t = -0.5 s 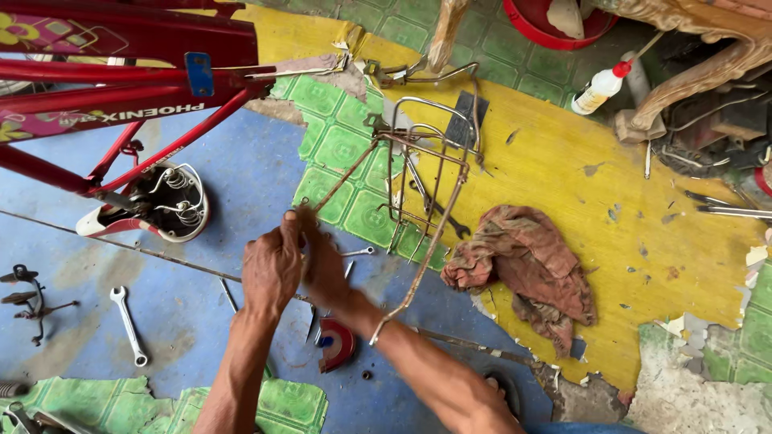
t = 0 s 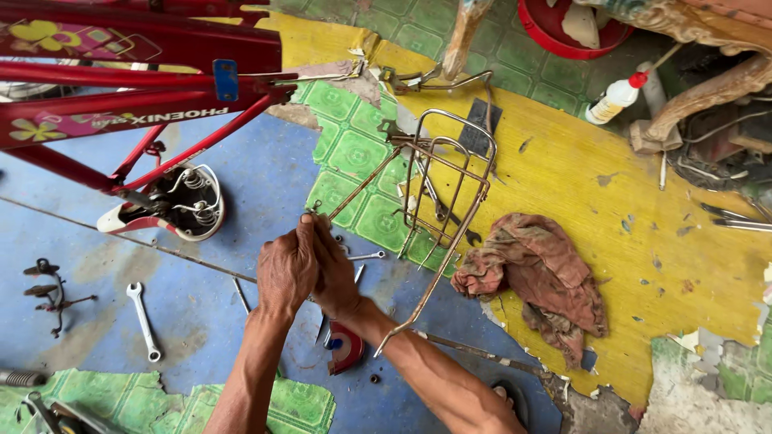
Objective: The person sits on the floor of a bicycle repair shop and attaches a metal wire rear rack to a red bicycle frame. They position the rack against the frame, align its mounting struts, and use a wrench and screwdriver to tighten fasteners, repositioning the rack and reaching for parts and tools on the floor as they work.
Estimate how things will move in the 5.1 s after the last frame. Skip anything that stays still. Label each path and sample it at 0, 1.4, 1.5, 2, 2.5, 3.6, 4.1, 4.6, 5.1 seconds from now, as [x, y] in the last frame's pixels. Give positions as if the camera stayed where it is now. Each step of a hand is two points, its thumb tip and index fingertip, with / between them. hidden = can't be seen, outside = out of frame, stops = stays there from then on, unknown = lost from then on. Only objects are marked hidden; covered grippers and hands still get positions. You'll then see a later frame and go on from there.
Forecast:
metal wire bicycle rack: [442, 190] [443, 187] [444, 186] [446, 190] [450, 194] [444, 192] [447, 184] [450, 188] [444, 173]
dirty reddish-brown rag: [538, 277] [538, 277] [538, 277] [538, 277] [538, 277] [538, 277] [538, 277] [539, 272] [429, 272]
left hand: [309, 217]/[310, 248] [318, 220]/[317, 246] [319, 223]/[319, 247] [322, 223]/[323, 244] [324, 221]/[322, 248] [315, 218]/[318, 251] [327, 217]/[327, 245] [342, 203]/[341, 233] [336, 198]/[338, 231]
right hand: [309, 251]/[315, 219] [333, 233]/[332, 203] [351, 218]/[347, 189] [368, 215]/[369, 177] [371, 215]/[370, 177] [347, 235]/[338, 201] [324, 257]/[314, 227] [503, 232]/[513, 230] [439, 230]/[430, 233]

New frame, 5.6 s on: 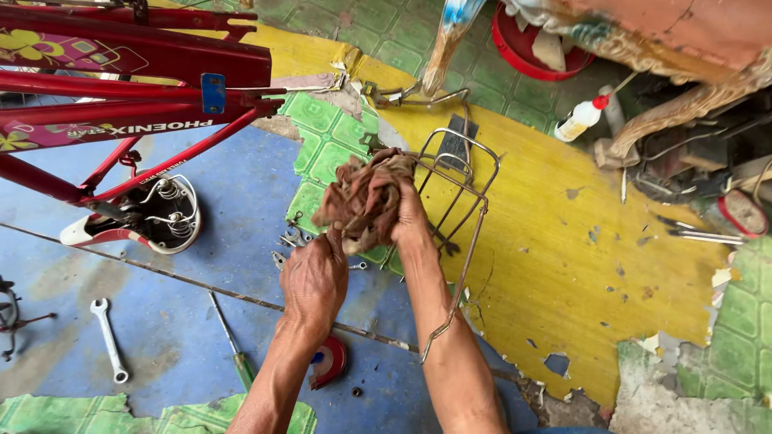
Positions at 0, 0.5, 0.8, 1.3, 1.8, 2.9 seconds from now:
metal wire bicycle rack: [449, 198] [439, 203] [412, 189] [400, 190] [381, 182] [421, 211]
dirty reddish-brown rag: [364, 200] [346, 243] [290, 278] [314, 330] [514, 284] [521, 278]
left hand: [336, 225]/[329, 257] [311, 222]/[303, 217] [331, 225]/[325, 213] [342, 232]/[328, 233] [340, 213]/[336, 226] [341, 239]/[336, 239]
right hand: [392, 167]/[374, 165] [331, 220]/[323, 222] [329, 235]/[308, 236] [311, 277]/[301, 282] [460, 265]/[466, 240] [330, 257]/[337, 248]

